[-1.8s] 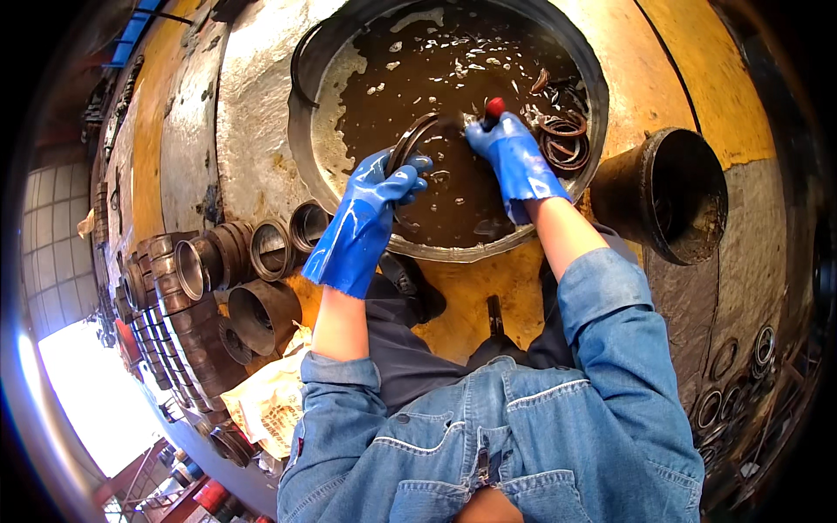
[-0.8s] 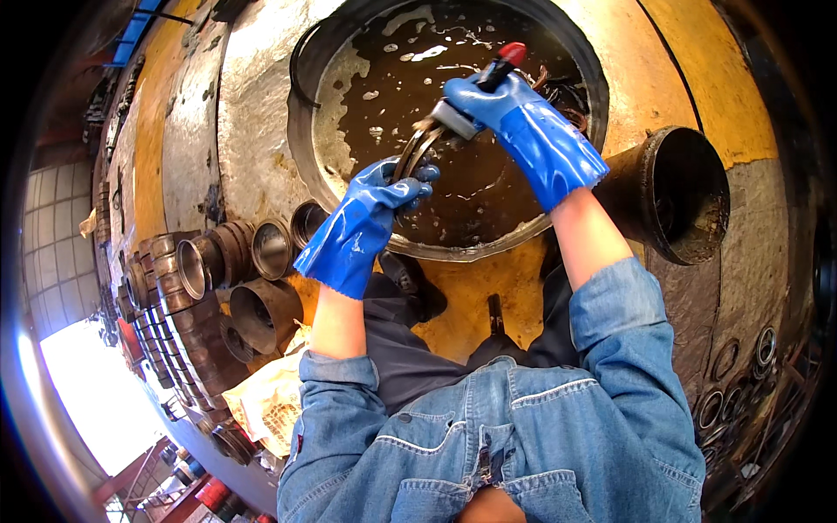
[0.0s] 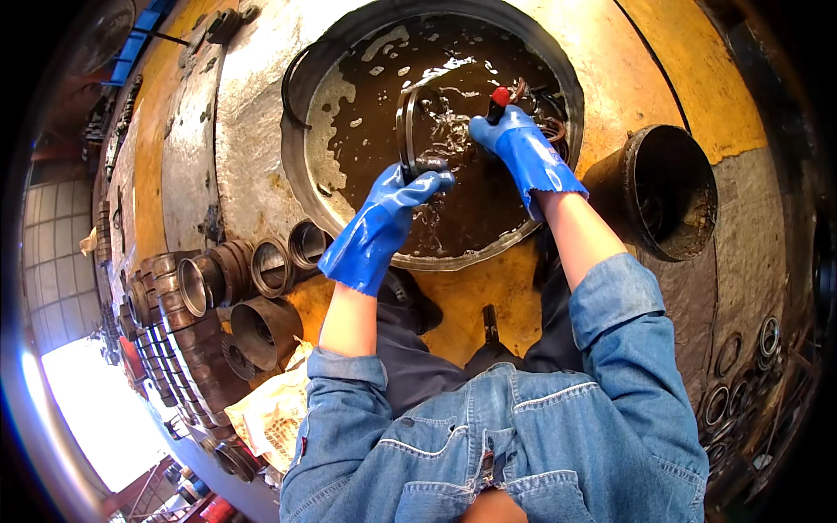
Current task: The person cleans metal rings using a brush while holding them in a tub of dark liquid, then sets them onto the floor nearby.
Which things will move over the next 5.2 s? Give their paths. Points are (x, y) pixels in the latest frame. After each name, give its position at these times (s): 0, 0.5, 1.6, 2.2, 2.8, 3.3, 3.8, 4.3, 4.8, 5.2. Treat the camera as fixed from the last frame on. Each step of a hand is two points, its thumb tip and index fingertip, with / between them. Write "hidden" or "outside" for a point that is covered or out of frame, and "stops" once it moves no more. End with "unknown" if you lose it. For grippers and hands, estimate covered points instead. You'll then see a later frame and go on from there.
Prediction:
black paintbrush with red tip: (494, 115) (413, 136) (426, 156) (422, 173) (418, 152) (413, 143) (420, 180) (479, 127) (418, 137) (445, 117)
bunch of dark metal rings: (418, 133) (377, 187) (392, 165) (388, 146) (395, 164) (386, 153) (397, 149) (413, 128) (379, 189) (390, 178)
left hand: (425, 164)/(435, 162) (382, 186)/(386, 177) (380, 154)/(400, 157) (354, 154)/(378, 151) (366, 163)/(385, 160) (374, 165)/(385, 162) (373, 159)/(390, 154) (411, 145)/(417, 134) (374, 180)/(381, 171) (381, 183)/(382, 174)
right hand: (478, 122)/(489, 130) (393, 140)/(403, 152) (424, 154)/(413, 143) (405, 185)/(406, 191) (419, 151)/(419, 142) (411, 143)/(406, 135) (403, 186)/(404, 197) (465, 131)/(484, 135) (394, 148)/(396, 152) (424, 123)/(436, 136)

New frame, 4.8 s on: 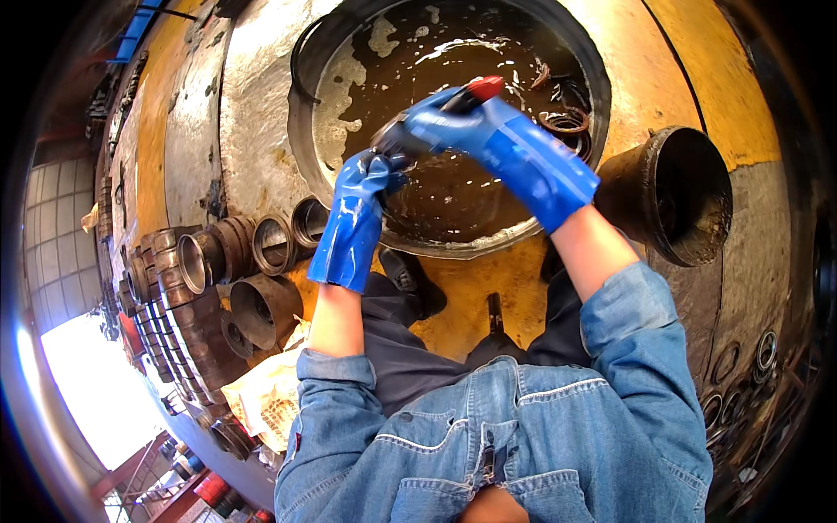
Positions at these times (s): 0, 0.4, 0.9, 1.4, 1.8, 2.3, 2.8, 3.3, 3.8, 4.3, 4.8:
black paintbrush with red tip: (438, 115) (468, 96) (476, 105) (435, 112) (464, 90) (487, 102) (521, 96) (419, 123) (421, 113) (489, 111) (518, 94)
bunch of dark metal rings: (392, 167) (405, 156) (412, 153) (396, 164) (409, 160) (419, 153) (442, 116) (381, 171) (379, 172) (421, 152) (431, 132)
left hand: (388, 158)/(395, 148) (395, 161)/(396, 152) (408, 165)/(408, 150) (403, 171)/(407, 147) (417, 172)/(417, 144) (419, 168)/(425, 149) (454, 152)/(456, 138) (395, 160)/(401, 155) (390, 163)/(395, 153) (411, 155)/(419, 156) (417, 151)/(435, 149)
right hand: (412, 125)/(413, 129) (445, 101)/(457, 115) (466, 98)/(467, 111) (412, 113)/(422, 128) (435, 89)/(441, 106) (477, 92)/(483, 112) (505, 89)/(510, 103) (407, 122)/(415, 130) (397, 114)/(404, 120) (472, 121)/(482, 127) (498, 94)/(507, 111)

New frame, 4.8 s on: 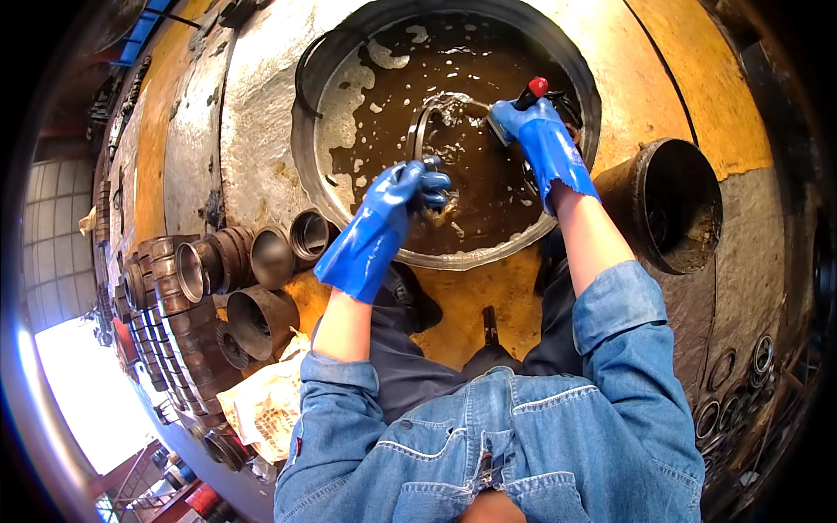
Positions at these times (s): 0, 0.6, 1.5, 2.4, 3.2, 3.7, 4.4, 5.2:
black paintbrush with red tip: (515, 111) (465, 116) (438, 155) (433, 173) (422, 164) (436, 169) (493, 124) (425, 137)
bunch of dark metal rings: (432, 146) (395, 176) (402, 158) (409, 143) (417, 155) (406, 143) (430, 156) (382, 192)
left hand: (419, 165)/(435, 163) (386, 179)/(389, 172) (389, 146)/(403, 148) (373, 143)/(397, 145) (394, 149)/(416, 156) (372, 145)/(399, 149) (432, 144)/(443, 146) (396, 176)/(397, 161)
right hand: (497, 110)/(505, 127) (439, 120)/(449, 136) (435, 150)/(428, 138) (413, 180)/(423, 187) (428, 170)/(425, 161) (417, 170)/(411, 185) (485, 129)/(502, 133) (410, 135)/(412, 143)

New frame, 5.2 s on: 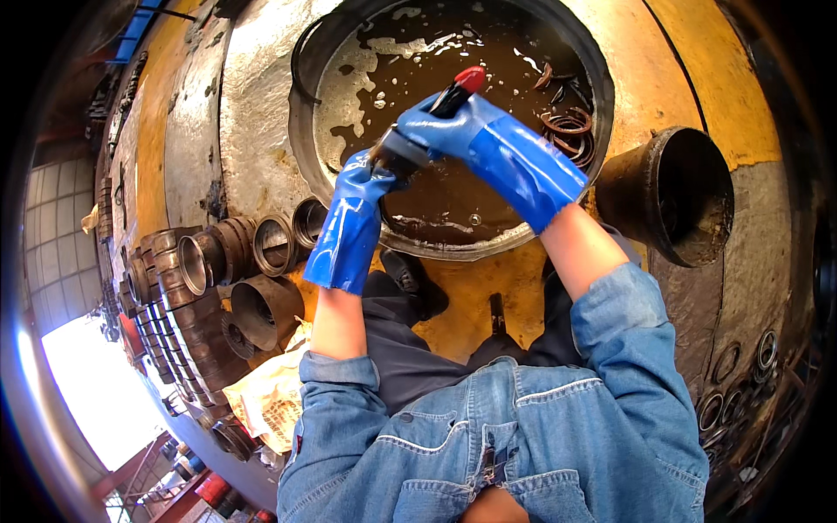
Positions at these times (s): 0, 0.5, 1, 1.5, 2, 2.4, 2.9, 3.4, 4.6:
black paintbrush with red tip: (428, 123) (439, 115) (476, 136) (439, 134) (446, 145) (447, 146) (501, 103) (483, 135) (474, 148)
bunch of dark metal rings: (385, 180) (388, 180) (424, 144) (428, 136) (422, 125) (412, 131) (418, 151) (438, 110) (443, 147)
left hand: (398, 164)/(399, 148) (393, 159)/(396, 149) (402, 141)/(414, 138) (397, 136)/(418, 133) (381, 133)/(406, 133) (365, 129)/(394, 127) (399, 132)/(407, 124) (416, 124)/(436, 134) (423, 141)/(420, 106)
right hand: (411, 121)/(414, 130) (428, 105)/(428, 115) (469, 147)/(482, 139) (442, 147)/(444, 135) (430, 157)/(418, 155) (435, 153)/(444, 154) (441, 134)/(430, 143) (459, 124)/(446, 106) (455, 163)/(469, 160)

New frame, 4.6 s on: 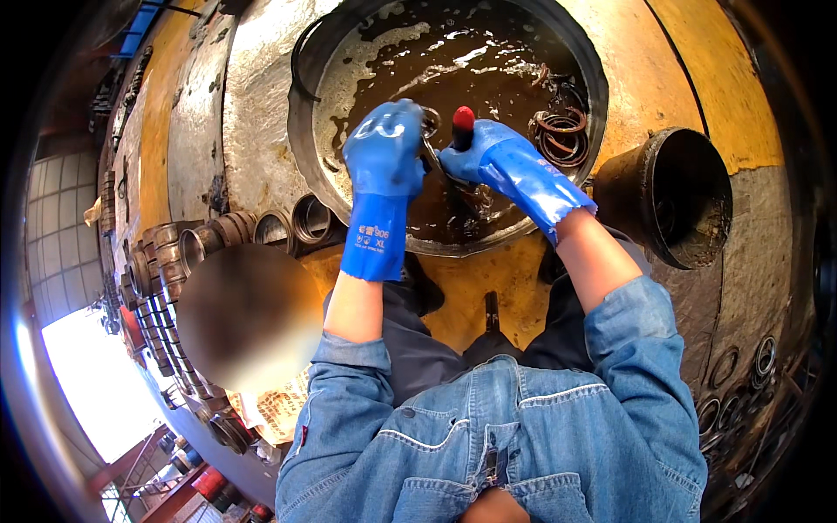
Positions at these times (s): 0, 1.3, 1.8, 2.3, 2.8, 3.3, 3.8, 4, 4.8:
black paintbrush with red tip: (462, 146) (507, 100) (448, 98) (498, 102) (429, 110) (504, 102) (401, 175) (421, 218) (429, 137)
bunch of dark metal rings: (432, 146) (425, 151) (413, 161) (410, 163) (407, 168) (411, 158) (406, 149) (402, 150) (406, 174)
left hand: (412, 140)/(408, 106) (407, 146)/(420, 142) (398, 167)/(401, 148) (397, 167)/(401, 149) (398, 164)/(405, 147) (391, 156)/(403, 150) (370, 151)/(381, 145) (386, 154)/(399, 150) (359, 125)/(399, 142)
right hand: (442, 162)/(457, 158) (491, 100)/(507, 117) (424, 104)/(434, 119) (483, 99)/(498, 113) (424, 104)/(435, 119) (484, 97)/(491, 108) (388, 176)/(385, 169) (407, 213)/(397, 206) (413, 145)/(414, 136)

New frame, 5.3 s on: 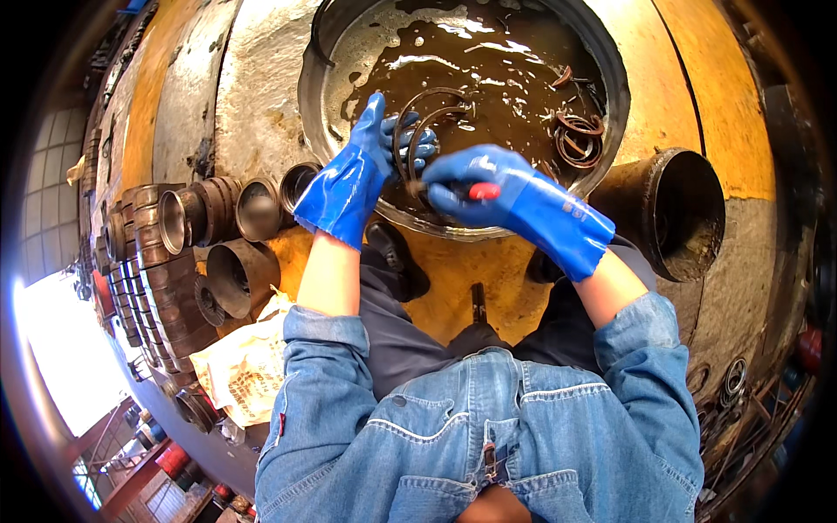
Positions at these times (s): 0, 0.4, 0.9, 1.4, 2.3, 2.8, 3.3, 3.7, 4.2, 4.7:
black paintbrush with red tip: (451, 191) (446, 192) (539, 105) (496, 96) (487, 86) (548, 90) (439, 104) (475, 79) (510, 94) (544, 90)
bunch of dark metal rings: (424, 139) (428, 133) (484, 124) (407, 155) (420, 141) (468, 100) (400, 157) (409, 138) (436, 137) (449, 105)
left hand: (374, 92)/(416, 118) (396, 101)/(420, 118) (486, 126)/(493, 126) (392, 138)/(403, 134) (415, 143)/(419, 127) (478, 127)/(481, 115) (405, 136)/(410, 126) (412, 131)/(416, 122) (428, 129)/(433, 127) (441, 122)/(455, 118)
right hand: (441, 185)/(432, 180) (435, 198)/(428, 190) (528, 112)/(540, 118) (487, 88)/(475, 112) (471, 87)/(477, 105) (533, 88)/(539, 102) (427, 92)/(424, 107) (447, 78)/(448, 99) (496, 98)/(504, 107) (531, 94)/(537, 104)

